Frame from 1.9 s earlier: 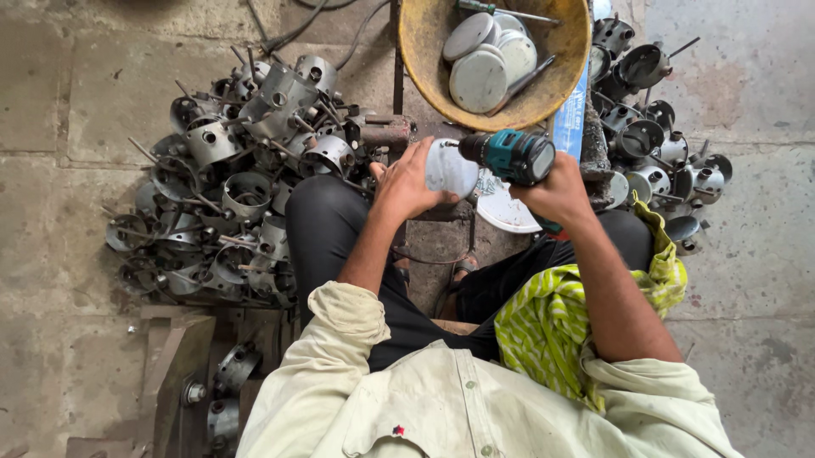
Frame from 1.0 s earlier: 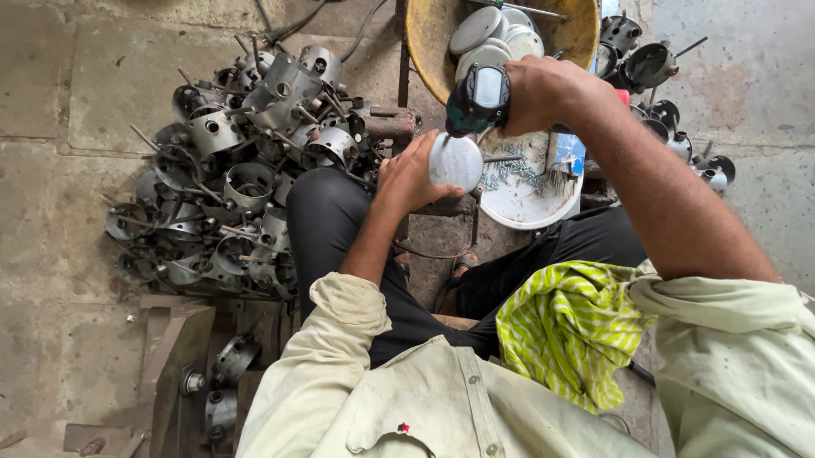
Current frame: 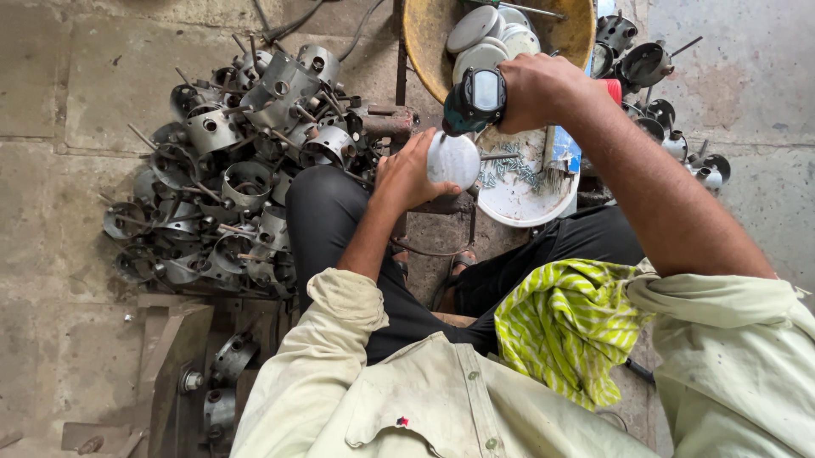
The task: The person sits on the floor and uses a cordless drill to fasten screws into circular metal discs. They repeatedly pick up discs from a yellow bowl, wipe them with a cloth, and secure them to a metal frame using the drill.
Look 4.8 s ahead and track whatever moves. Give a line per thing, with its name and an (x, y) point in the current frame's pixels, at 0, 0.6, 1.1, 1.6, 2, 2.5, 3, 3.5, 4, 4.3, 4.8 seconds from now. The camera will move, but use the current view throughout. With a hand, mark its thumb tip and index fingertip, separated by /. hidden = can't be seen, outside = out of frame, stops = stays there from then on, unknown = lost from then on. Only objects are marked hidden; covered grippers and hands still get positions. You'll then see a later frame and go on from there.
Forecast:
teal cordless drill: (476, 100) (610, 233) (589, 301) (595, 307) (600, 313) (548, 360) stops
metal housing with disc lid: (452, 162) (456, 158) (541, 130) hidden hidden hidden hidden hidden hidden hidden hidden
cylindrical metal housing with rods: (329, 149) (329, 149) (329, 149) (329, 149) (329, 149) (329, 149) (329, 149) (329, 149) (329, 149) (329, 160) (281, 137)
green striped cloth: (564, 323) (564, 323) (564, 323) (564, 323) (564, 323) (564, 323) (586, 314) (567, 312) (583, 313) (572, 321) (570, 311)
left hand: (456, 197)/(429, 126) (458, 195)/(439, 123) (537, 161)/(540, 82) (533, 108)/(511, 48) (225, 210)/(182, 197) (261, 216)/(244, 213) (264, 209)/(234, 200) (261, 220)/(225, 221) (280, 154)/(265, 127) (310, 149)/(317, 144) (255, 123)/(252, 122)
right hand: (512, 125)/(509, 105) (616, 258)/(622, 205) (597, 314)/(621, 277) (603, 315)/(617, 279) (600, 334)/(607, 307) (567, 398)/(577, 334) (668, 298)/(677, 278) (625, 297)/(636, 285) (621, 299)/(637, 289) (619, 300)/(639, 285) (615, 292)/(635, 279)

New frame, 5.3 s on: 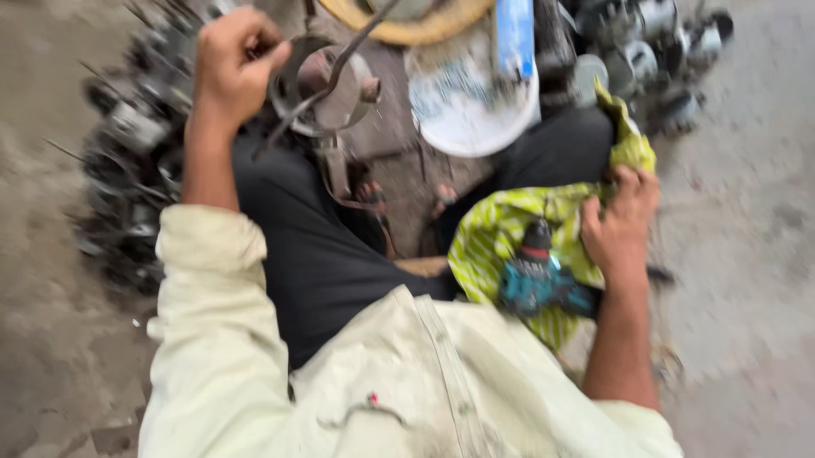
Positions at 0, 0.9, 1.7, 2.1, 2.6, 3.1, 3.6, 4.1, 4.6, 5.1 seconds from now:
cylindrical metal housing with rods: (321, 87) (378, 139) stops
round metal disc: (384, 13) (383, 13) outside (501, 117) (485, 129) (497, 147) (445, 146) (393, 145) (377, 131) (378, 130)
green striped cloth: (548, 235) (542, 229) (559, 233) (583, 202) (561, 180) (560, 227) (529, 199) (592, 238) (570, 257) (570, 257)
left hand: (285, 50)/(269, 50) (403, 58)/outside outside (467, 82)/(520, 63) (476, 104)/(517, 99) (483, 112)/(513, 107) (470, 117)/(487, 99) (383, 95)/(386, 94) (383, 93)/(376, 84) (394, 174)/(365, 83)
right hand: (595, 207)/(617, 179) (590, 202)/(604, 178) (618, 172)/(630, 161) (615, 132)/(625, 115) (490, 170)/(505, 109) (582, 133)/(575, 128) (501, 174)/(490, 137) (658, 128)/(678, 109) (463, 106)/(453, 101) (459, 118)/(457, 124)

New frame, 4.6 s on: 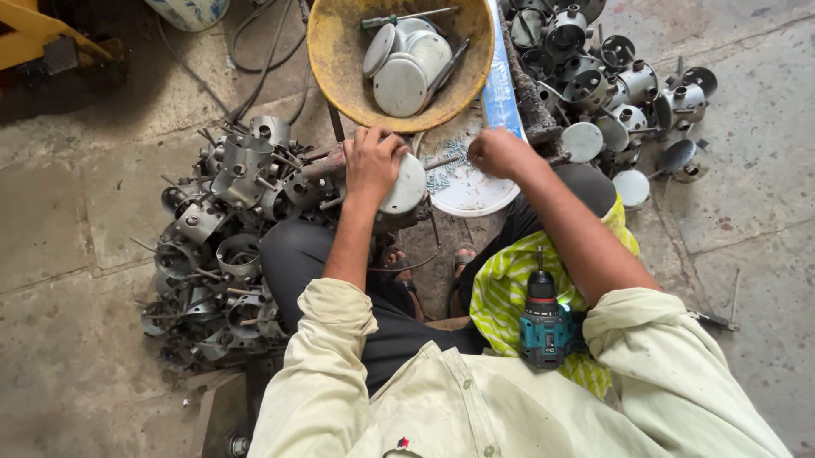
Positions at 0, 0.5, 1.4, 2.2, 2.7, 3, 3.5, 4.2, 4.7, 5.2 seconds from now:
teal cordless drill: (545, 333) (545, 333) (545, 333) (545, 333) (545, 333) (545, 333) (542, 339) (544, 291) (544, 274) (537, 271)
small screw: hidden hidden hidden (545, 244) (540, 240) (534, 243) (562, 267) (496, 191) (479, 209) (468, 211)
left hand: (405, 151)/(400, 144) (415, 220)/(390, 143) (512, 255)/(506, 241) (530, 269)/(522, 258) (536, 266)/(527, 250) (533, 253)/(534, 244) (559, 274)/(558, 261) (456, 177)/(453, 159) (416, 214)/(381, 136) (412, 211)/(376, 138)
right hand: (477, 161)/(468, 157) (475, 172)/(474, 177) (559, 251)/(556, 243) (550, 241)/(540, 231) (551, 252)/(541, 229) (569, 362)/(562, 286) (563, 355)/(570, 315) (510, 301)/(517, 250) (502, 299)/(507, 259) (500, 302)/(503, 261)

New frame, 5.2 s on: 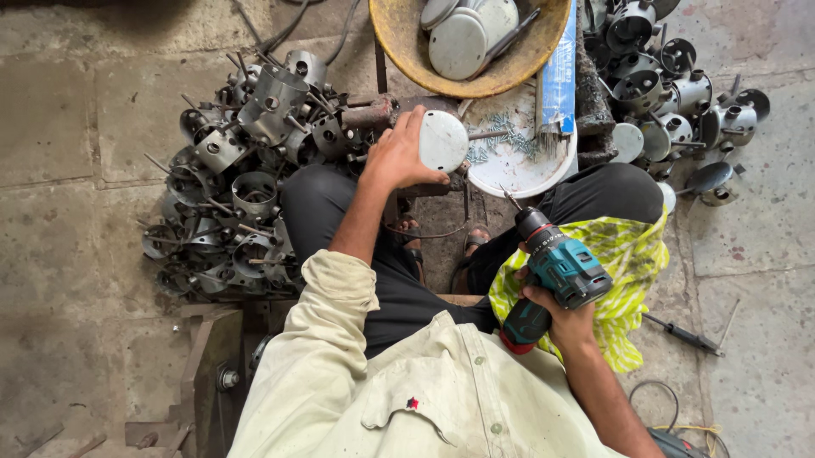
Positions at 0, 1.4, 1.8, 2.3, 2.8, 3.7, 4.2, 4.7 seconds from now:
teal cordless drill: (563, 267) (496, 204) (498, 180) (491, 146) (468, 96) (449, 76) (478, 40) (668, 122)
cylindrical metal housing with rods: (438, 151) (444, 173) (443, 171) (447, 170) (443, 155) (439, 153) (435, 150) (436, 158)
round metal disc: (439, 141) (445, 166) (444, 163) (447, 163) (443, 146) (439, 144) (435, 141) (437, 148)
small screw: (506, 195) (442, 149) (440, 141) (442, 135) (431, 119) stops
left hand: (442, 186)/(417, 103) (448, 202)/(427, 132) (448, 201)/(426, 130) (451, 200)/(429, 128) (450, 183)/(417, 110) (449, 182)/(416, 111) (446, 182)/(413, 108) (527, 180)/(536, 166)
right hand: (523, 293)/(532, 252) (483, 238)/(490, 170) (500, 218)/(494, 152) (510, 185)/(490, 128) (497, 132)/(473, 95) (483, 111)/(468, 56) (503, 88)/(485, 36) (641, 148)/(625, 110)

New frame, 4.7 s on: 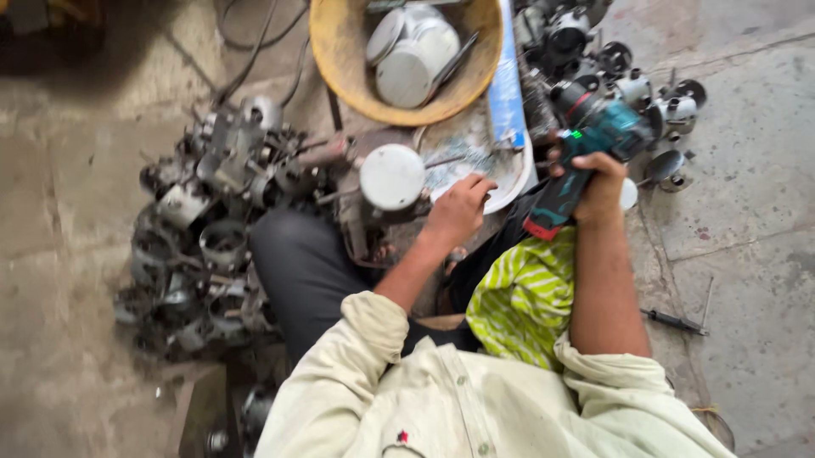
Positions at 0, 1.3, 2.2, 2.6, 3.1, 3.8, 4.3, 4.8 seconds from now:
teal cordless drill: (601, 134) (506, 223) (466, 245) (456, 267) (474, 261) (488, 232) (496, 241) (485, 270)
small screw: hidden (366, 200) (395, 201) (401, 206) (411, 202) (431, 177) (432, 179) (418, 208)
left hand: (485, 199)/(492, 184) (366, 191)/(364, 198) (385, 194)/(389, 193) (391, 193)/(398, 197) (402, 195)/(413, 199) (401, 211)/(365, 143) (409, 223)/(372, 157) (406, 224)/(378, 165)
right hand: (583, 159)/(565, 125) (487, 258)/(474, 229) (454, 279)/(439, 265) (440, 284)/(446, 243) (447, 282)/(454, 244) (466, 260)/(460, 235) (467, 265)/(477, 225) (467, 291)/(471, 234)

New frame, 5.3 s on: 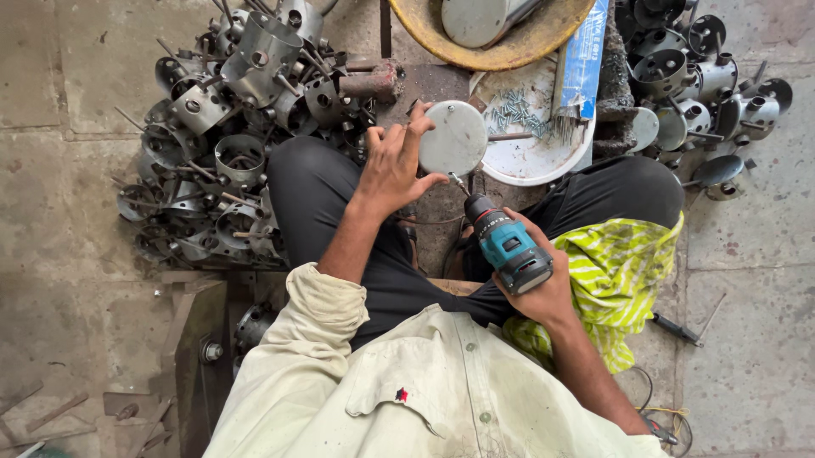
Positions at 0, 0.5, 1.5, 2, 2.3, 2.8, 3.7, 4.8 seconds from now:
teal cordless drill: (512, 249) (513, 238) (487, 123) (488, 121) (476, 134) (478, 133) (474, 124) (473, 119)
cylindrical metal housing with rods: (451, 146) (450, 147) (432, 139) (434, 138) (434, 137) (433, 137) (429, 135) (429, 132)
round metal disc: (452, 137) (451, 138) (433, 128) (435, 127) (435, 126) (434, 126) (430, 124) (430, 120)
small screw: (452, 176) (453, 176) (443, 163) (447, 160) hidden hidden hidden hidden
left hand: (445, 185)/(428, 121) (446, 183)/(431, 126) (444, 168)/(435, 127) (445, 167)/(433, 131) (444, 167)/(433, 132) (443, 166)/(432, 132) (442, 164)/(431, 127) (441, 159)/(429, 125)
right hand: (495, 276)/(507, 213) (499, 270)/(505, 205) (515, 165)/(496, 123) (518, 157)/(502, 109) (508, 155)/(463, 106) (508, 154)/(461, 106) (505, 149)/(470, 107) (503, 143)/(464, 108)

